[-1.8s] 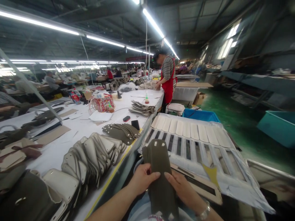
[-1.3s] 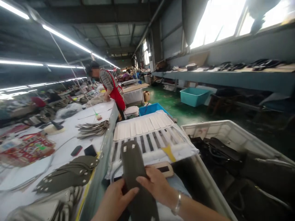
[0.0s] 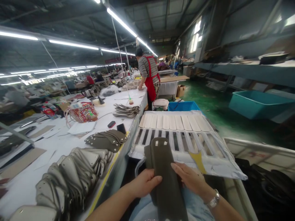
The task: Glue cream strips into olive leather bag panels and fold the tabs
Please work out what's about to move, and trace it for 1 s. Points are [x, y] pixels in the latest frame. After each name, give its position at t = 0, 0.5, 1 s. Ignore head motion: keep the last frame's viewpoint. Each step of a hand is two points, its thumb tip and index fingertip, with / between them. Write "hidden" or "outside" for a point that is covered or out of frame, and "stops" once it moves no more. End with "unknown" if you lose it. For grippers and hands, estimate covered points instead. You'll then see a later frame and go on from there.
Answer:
olive leather bag body: [165, 179] [160, 172] [158, 172]
left hand: [163, 177]/[168, 182] [156, 161]/[157, 165] [155, 163]/[160, 169]
right hand: [172, 164]/[171, 172] [163, 164]/[166, 173] [164, 158]/[165, 168]

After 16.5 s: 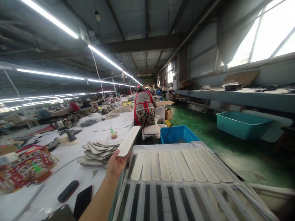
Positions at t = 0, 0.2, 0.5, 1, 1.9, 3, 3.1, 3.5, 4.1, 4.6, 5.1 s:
cream strip with olive pocket: [129, 141] [138, 154] [169, 211] hidden hidden hidden hidden hidden hidden hidden hidden
left hand: [119, 150]/[120, 145] [121, 166]/[123, 158] [124, 218]/[132, 206] unknown

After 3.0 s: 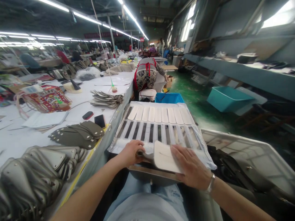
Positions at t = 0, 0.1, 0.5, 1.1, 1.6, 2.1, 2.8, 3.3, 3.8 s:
olive leather bag body: [156, 174] [154, 175] [155, 174] [157, 178] [153, 177] [150, 174] [152, 168] [155, 166] [155, 165]
cream strip with olive pocket: [169, 158] [162, 159] [169, 158] [158, 164] [155, 166] [152, 165] [151, 165] [157, 166] [158, 165]
left hand: [143, 159]/[145, 152] [137, 155]/[139, 146] [127, 158]/[127, 152] [142, 166]/[144, 160] [131, 163]/[129, 155] [126, 164]/[129, 149] [142, 163]/[139, 162] [152, 183]/[156, 175] [156, 185]/[173, 171]
right hand: [177, 169]/[170, 148] [172, 170]/[165, 149] [177, 169]/[167, 150] [169, 171]/[164, 147] [160, 161]/[154, 152] [165, 163]/[152, 158] [154, 165]/[148, 158] [181, 160]/[176, 155] [187, 175]/[177, 163]

